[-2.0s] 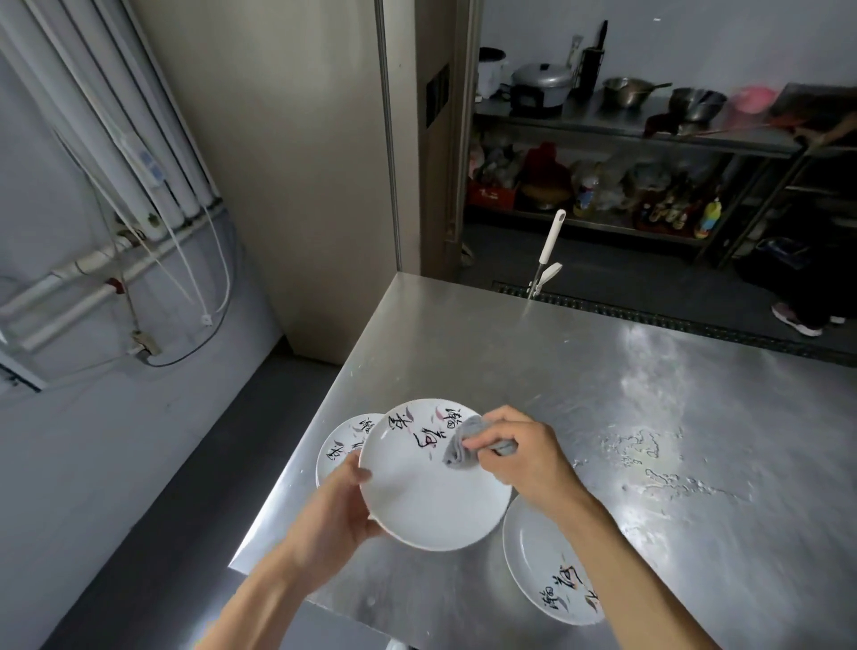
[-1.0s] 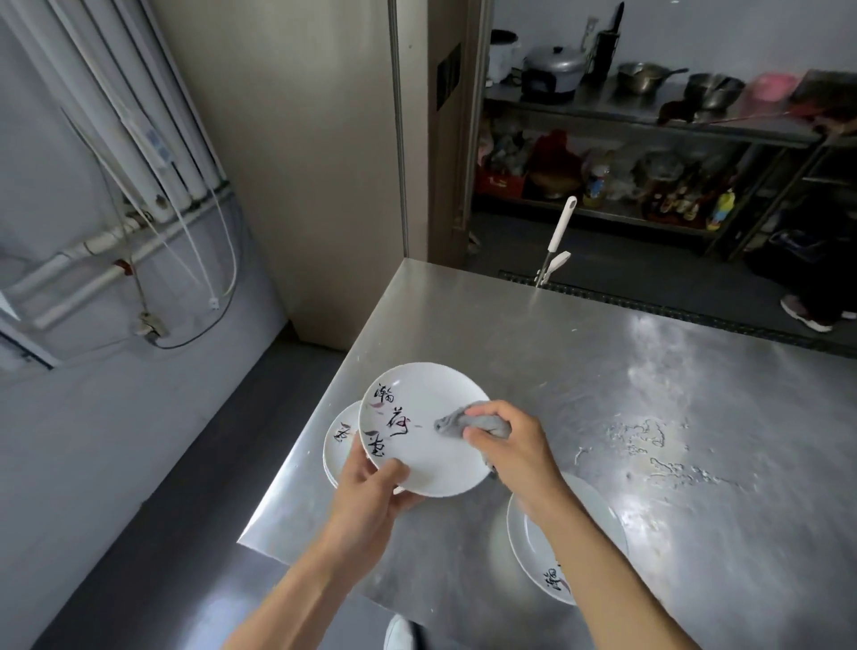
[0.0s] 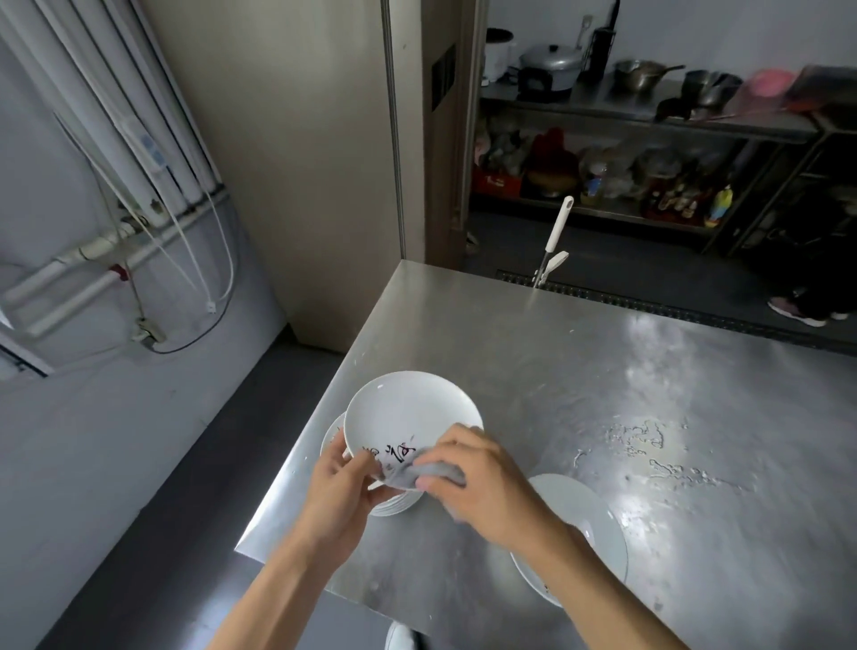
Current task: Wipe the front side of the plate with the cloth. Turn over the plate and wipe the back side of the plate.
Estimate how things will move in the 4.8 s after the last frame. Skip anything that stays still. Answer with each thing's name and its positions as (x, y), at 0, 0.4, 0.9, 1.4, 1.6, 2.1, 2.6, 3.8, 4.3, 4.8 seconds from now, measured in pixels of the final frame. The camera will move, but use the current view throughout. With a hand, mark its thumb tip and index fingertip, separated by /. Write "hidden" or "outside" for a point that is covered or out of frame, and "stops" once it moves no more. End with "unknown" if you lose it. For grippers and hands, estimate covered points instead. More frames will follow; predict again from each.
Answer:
gray cloth: (419, 472) (461, 438) (516, 406) (421, 431) (443, 450) (469, 417) (433, 443) (419, 448) (449, 440) (452, 433)
white plate with calligraphy: (412, 428) (421, 445) (442, 448) (439, 472) (425, 469) (424, 482) (396, 422) (403, 437) (417, 453) (409, 427)
left hand: (382, 464)/(391, 425) (378, 433)/(383, 432) (405, 465)/(411, 434) (410, 471)/(420, 450) (398, 473)/(409, 454) (385, 488)/(394, 473) (364, 440)/(374, 419) (380, 452)/(389, 431) (352, 423)/(397, 431) (388, 434)/(394, 424)
right hand: (421, 472)/(413, 459) (439, 450)/(454, 444) (520, 406)/(515, 401) (447, 452)/(429, 437) (463, 460)/(444, 451) (479, 422)/(463, 405) (448, 454)/(431, 433) (431, 472)/(417, 444) (481, 430)/(455, 433) (479, 452)/(454, 433)

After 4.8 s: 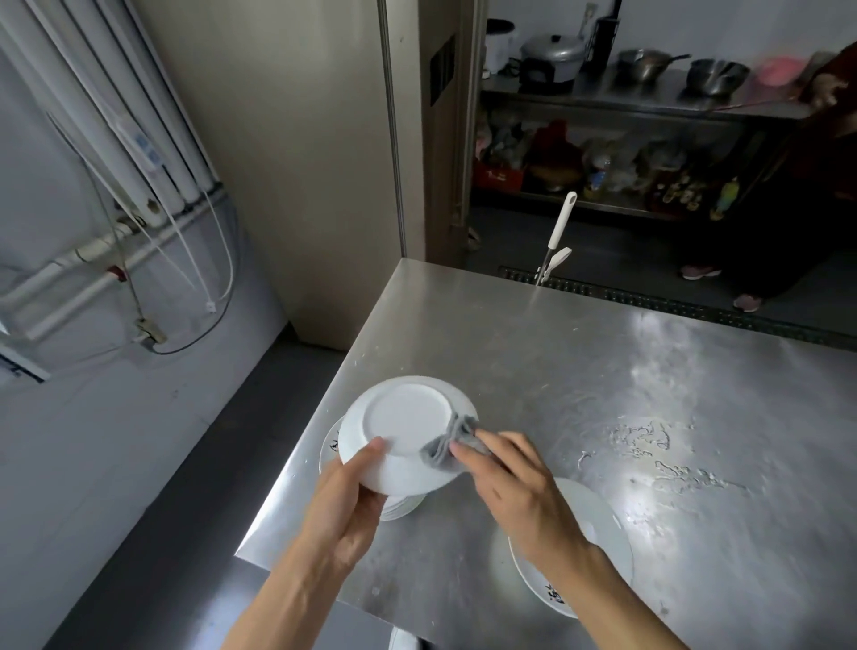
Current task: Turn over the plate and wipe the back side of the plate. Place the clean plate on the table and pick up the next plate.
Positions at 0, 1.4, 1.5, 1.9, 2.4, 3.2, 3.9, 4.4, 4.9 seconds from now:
gray cloth: (453, 441) (526, 450) (544, 457) (607, 506) (632, 561) (527, 475) (417, 474) (422, 471) (382, 445)
white plate with calligraphy: (408, 434) (463, 493) (472, 491) (521, 516) (570, 549) (571, 539) stops
white plate with calligraphy: (333, 449) (333, 449) (333, 449) (333, 449) (333, 449) (333, 449) (256, 446) (230, 426) (254, 438)
left hand: (387, 441)/(393, 431) (407, 477)/(400, 453) (408, 492)/(411, 452) (461, 526)/(470, 485) (513, 544)/(522, 504) (399, 468)/(401, 443) (320, 483)/(321, 461) (332, 485)/(330, 465) (364, 487)/(365, 432)
right hand: (480, 460)/(454, 441) (502, 459)/(512, 455) (516, 462)/(522, 454) (587, 521)/(596, 503) (634, 583)/(629, 559) (526, 481)/(527, 468) (419, 467)/(427, 477) (421, 462)/(433, 474) (388, 473)/(372, 464)

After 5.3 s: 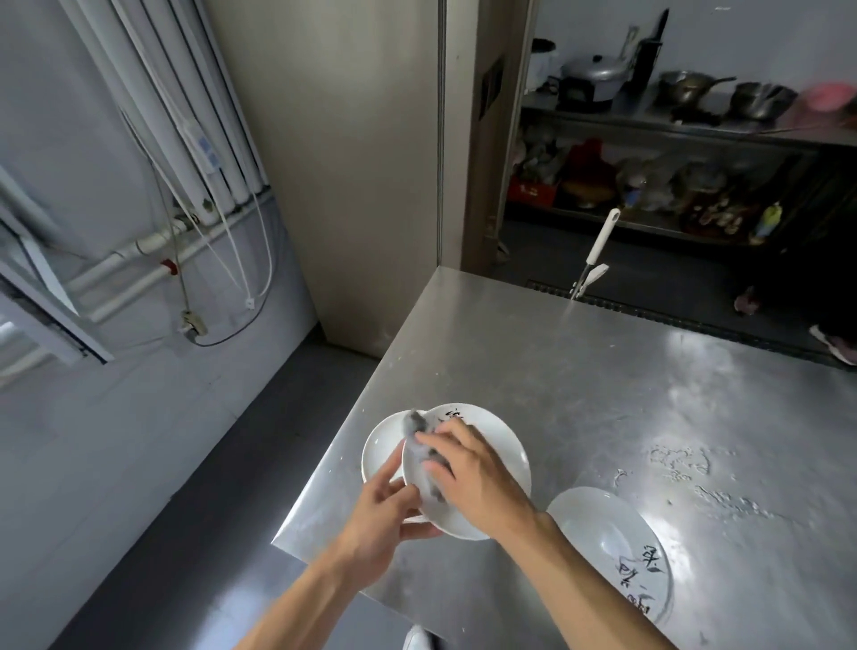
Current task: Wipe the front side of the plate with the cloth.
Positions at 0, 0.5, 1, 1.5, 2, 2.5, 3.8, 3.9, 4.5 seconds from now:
gray cloth: (420, 440) (405, 472) (452, 430) (480, 420) (463, 457) (456, 450) (440, 470) (425, 482) (469, 492)
white plate with calligraphy: (466, 470) (455, 458) (457, 475) (453, 448) (444, 455) (429, 438) (438, 444) (436, 449) (438, 462)
left hand: (422, 501)/(431, 446) (416, 497)/(425, 457) (403, 503)/(418, 441) (426, 502)/(424, 431) (402, 476)/(423, 439) (392, 467)/(413, 440) (415, 490)/(425, 440) (418, 497)/(428, 452) (401, 484)/(414, 461)
right hand: (432, 461)/(417, 437) (435, 483)/(418, 477) (480, 448)/(458, 432) (495, 437)/(480, 423) (491, 469)/(465, 462) (480, 463)/(460, 454) (445, 504)/(442, 473) (430, 547)/(429, 494) (485, 534)/(470, 494)

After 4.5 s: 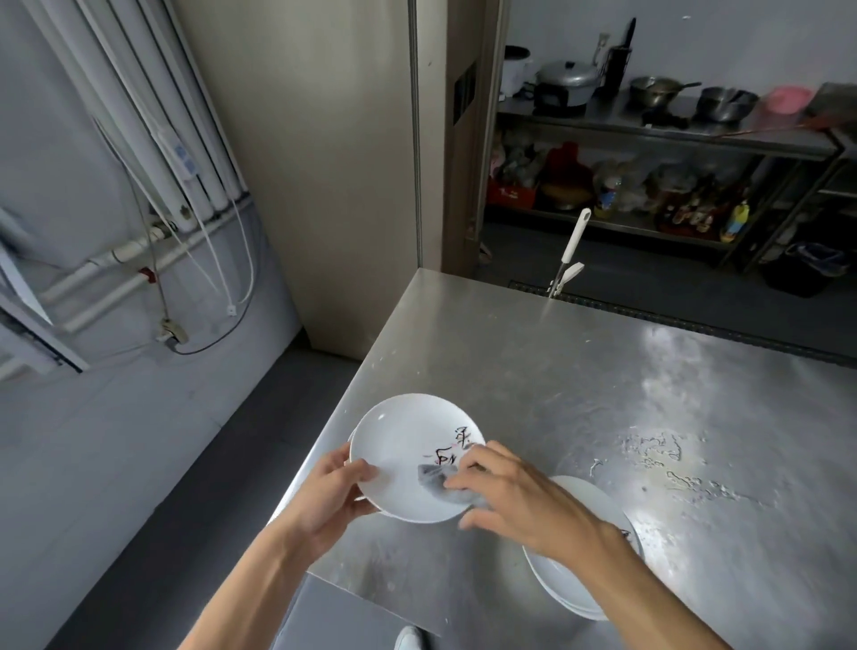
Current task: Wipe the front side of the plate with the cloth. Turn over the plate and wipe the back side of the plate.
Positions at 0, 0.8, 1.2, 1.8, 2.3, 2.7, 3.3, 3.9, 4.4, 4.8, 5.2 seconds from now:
gray cloth: (445, 481) (503, 464) (535, 433) (412, 470) (418, 427) (436, 414) (459, 402) (473, 398) (489, 406) (495, 404) (451, 410)
white plate with calligraphy: (418, 457) (441, 471) (454, 467) (449, 470) (453, 483) (444, 455) (419, 406) (444, 445) (437, 429) (452, 465) (422, 413)
left hand: (380, 477)/(392, 455) (396, 461)/(391, 454) (416, 479)/(414, 462) (418, 473)/(418, 456) (418, 479)/(420, 453) (401, 464)/(406, 442) (387, 425)/(387, 411) (402, 451)/(402, 433) (404, 446)/(412, 416) (415, 443)/(423, 438) (390, 419)/(405, 406)
right hand: (461, 521)/(446, 483) (475, 456)/(476, 462) (529, 431)/(525, 439) (445, 484)/(425, 471) (445, 436)/(426, 412) (464, 421)/(440, 401) (476, 431)/(462, 406) (487, 403)/(470, 386) (483, 419)/(489, 404) (495, 416)/(489, 396) (478, 426)/(460, 404)

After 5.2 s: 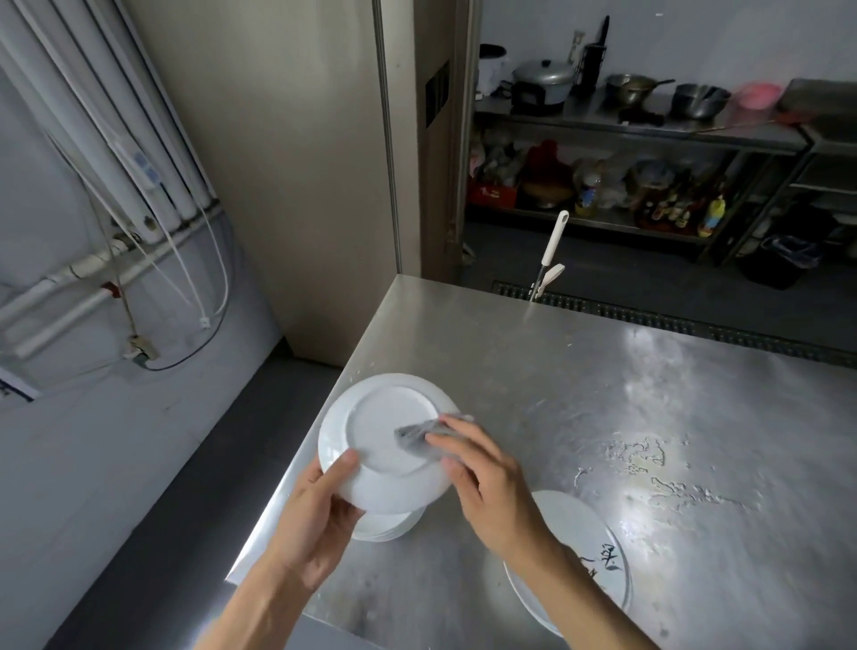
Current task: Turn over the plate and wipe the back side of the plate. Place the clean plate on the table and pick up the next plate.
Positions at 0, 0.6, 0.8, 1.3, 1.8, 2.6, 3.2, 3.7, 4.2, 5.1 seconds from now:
gray cloth: (423, 436) (414, 476) (442, 454) (415, 454) (540, 459) (650, 562) (640, 553) (515, 491) (393, 495) (368, 486)
white plate with calligraphy: (391, 442) (401, 463) (408, 463) (412, 444) (465, 464) (570, 566) (565, 559) stops
white plate with calligraphy: (383, 523) (383, 523) (383, 523) (383, 523) (383, 523) (383, 523) (383, 523) (383, 523) (355, 466) (374, 451)
left hand: (358, 448)/(375, 432) (343, 433)/(385, 441) (374, 451)/(386, 453) (398, 455)/(408, 442) (407, 458)/(394, 443) (516, 559)/(535, 541) (502, 541)/(523, 531) (402, 497)/(404, 477) (327, 500)/(335, 481) (354, 492)/(351, 437)
right hand: (452, 451)/(432, 428) (453, 454)/(423, 459) (486, 454)/(447, 438) (461, 476)/(428, 443) (511, 458)/(510, 442) (644, 591)/(639, 563) (636, 574)/(633, 552) (520, 507)/(518, 493) (414, 507)/(396, 489) (389, 488)/(374, 480)

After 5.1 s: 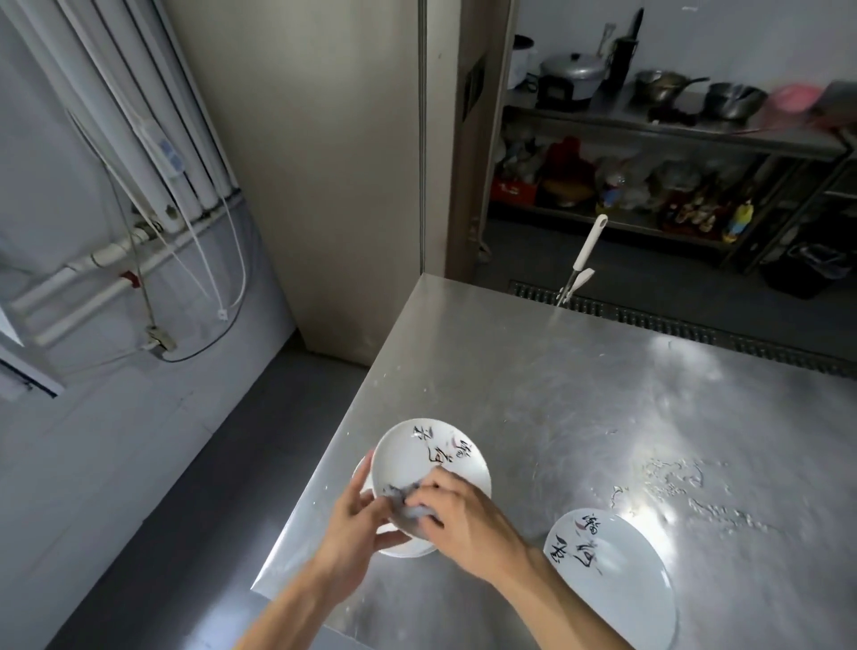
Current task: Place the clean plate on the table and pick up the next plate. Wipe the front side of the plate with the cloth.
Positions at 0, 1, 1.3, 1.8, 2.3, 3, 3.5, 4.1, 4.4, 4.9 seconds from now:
gray cloth: (407, 504) (465, 467) (470, 447) (483, 447) (479, 507) (475, 476) (479, 512) (451, 525) (482, 502) (493, 505)
white plate with calligraphy: (431, 478) (439, 506) (428, 477) (438, 476) (434, 470) (425, 460) (440, 474) (424, 456) (432, 474) (448, 471)
left hand: (392, 510)/(389, 451) (397, 551)/(393, 467) (403, 546)/(416, 485) (432, 545)/(416, 463) (399, 521)/(424, 491) (427, 536)/(418, 465) (405, 533)/(427, 507) (402, 526)/(407, 468) (435, 558)/(417, 477) (407, 529)/(425, 487)
right hand: (430, 507)/(413, 498) (490, 474)/(463, 466) (506, 463)/(471, 449) (506, 460)/(482, 449) (504, 497)/(471, 490) (487, 496)/(469, 479) (492, 532)/(467, 519) (483, 528)/(453, 517) (483, 515)/(481, 506) (508, 529)/(487, 511)

